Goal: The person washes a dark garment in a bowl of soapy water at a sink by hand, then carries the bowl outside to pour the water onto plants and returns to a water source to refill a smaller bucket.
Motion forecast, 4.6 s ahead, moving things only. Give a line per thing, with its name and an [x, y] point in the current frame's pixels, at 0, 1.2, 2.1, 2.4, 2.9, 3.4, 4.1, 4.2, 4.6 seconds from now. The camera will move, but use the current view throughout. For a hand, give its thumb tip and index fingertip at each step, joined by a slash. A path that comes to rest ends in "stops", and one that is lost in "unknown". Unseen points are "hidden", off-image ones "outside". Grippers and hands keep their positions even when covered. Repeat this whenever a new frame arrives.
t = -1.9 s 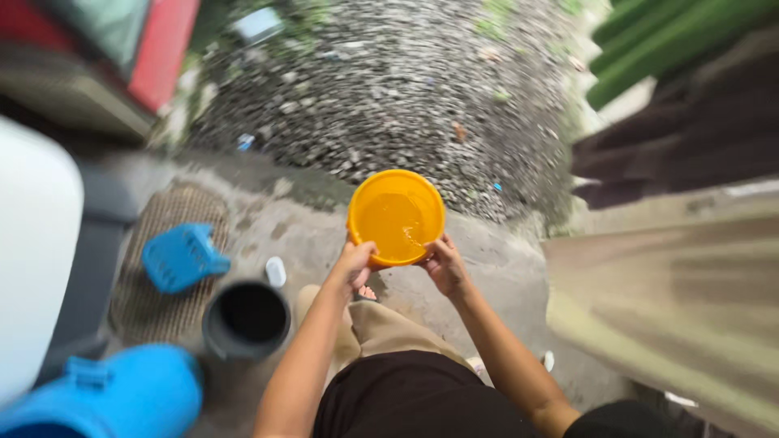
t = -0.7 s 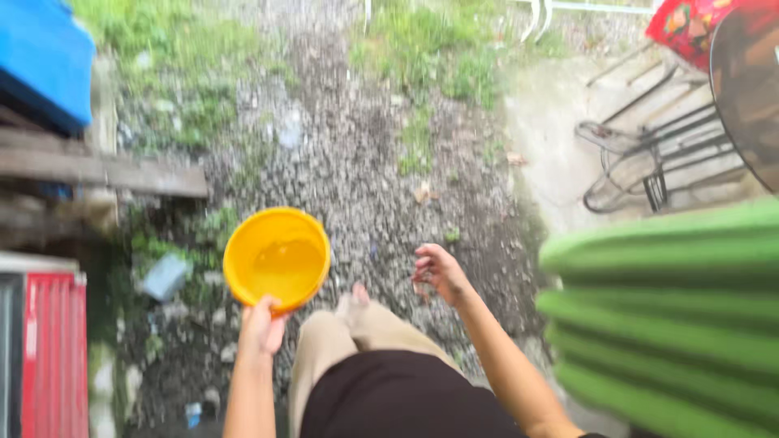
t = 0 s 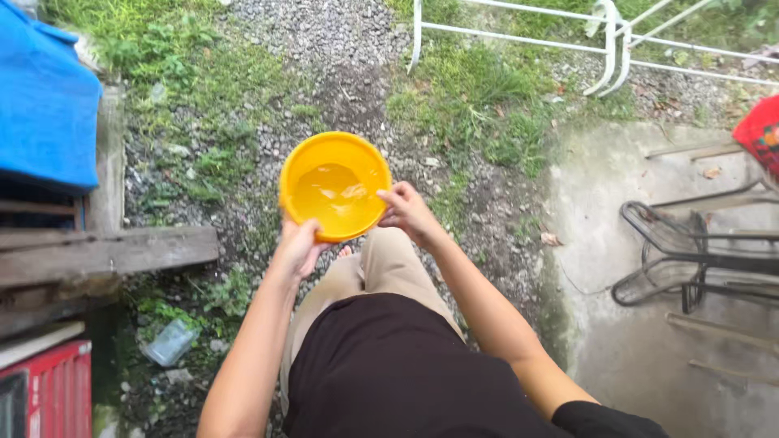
small yellow plastic bucket: [335, 186] outside outside outside outside outside outside outside outside
left hand: [322, 229]/[305, 195] outside outside outside outside outside outside outside outside
right hand: [382, 196]/[386, 198] outside outside outside outside outside outside outside outside

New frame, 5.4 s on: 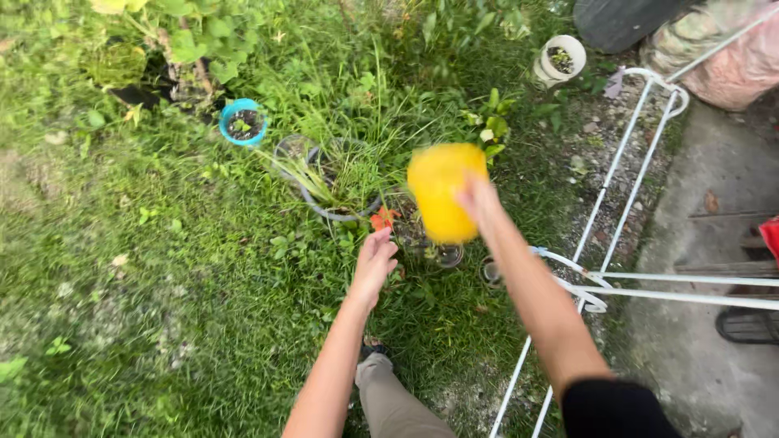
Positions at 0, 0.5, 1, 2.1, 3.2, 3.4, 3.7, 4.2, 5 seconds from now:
small yellow plastic bucket: [447, 191] [449, 130] [431, 306] [416, 290] [347, 222] [423, 292] [431, 298] [382, 199] [391, 242]
left hand: [388, 245]/[386, 231] [373, 248]/[369, 234] [346, 267]/[344, 256] [321, 287]/[320, 276] [290, 269]/[286, 257] [298, 279]/[296, 269] [310, 281]/[309, 271] [305, 283]/[302, 272] [309, 295]/[310, 287]
right hand: [465, 174]/[459, 168] [481, 149]/[474, 143] [432, 276]/[432, 276] [430, 279]/[427, 283] [384, 229]/[379, 225] [437, 276]/[436, 279] [428, 259]/[426, 260] [404, 196]/[399, 194] [398, 205]/[383, 209]

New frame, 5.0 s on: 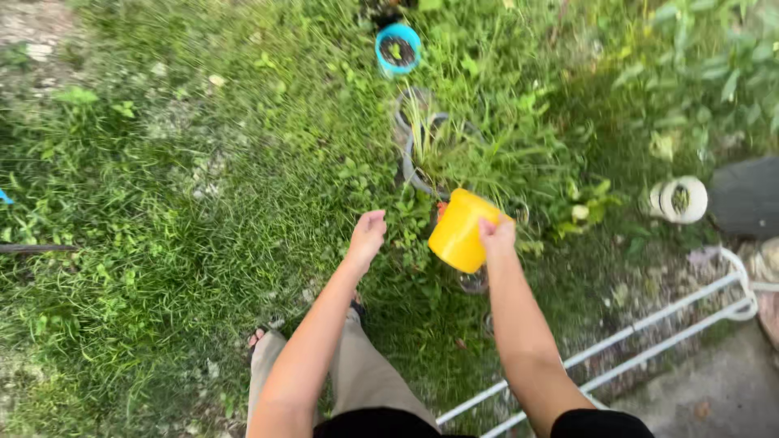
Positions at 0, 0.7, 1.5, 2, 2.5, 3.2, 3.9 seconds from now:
small yellow plastic bucket: [466, 230] [282, 275] outside outside outside outside outside
left hand: [383, 219]/[384, 214] [219, 326]/[222, 311] outside outside outside outside outside
right hand: [497, 206]/[480, 199] [311, 285]/[313, 284] outside outside outside outside outside

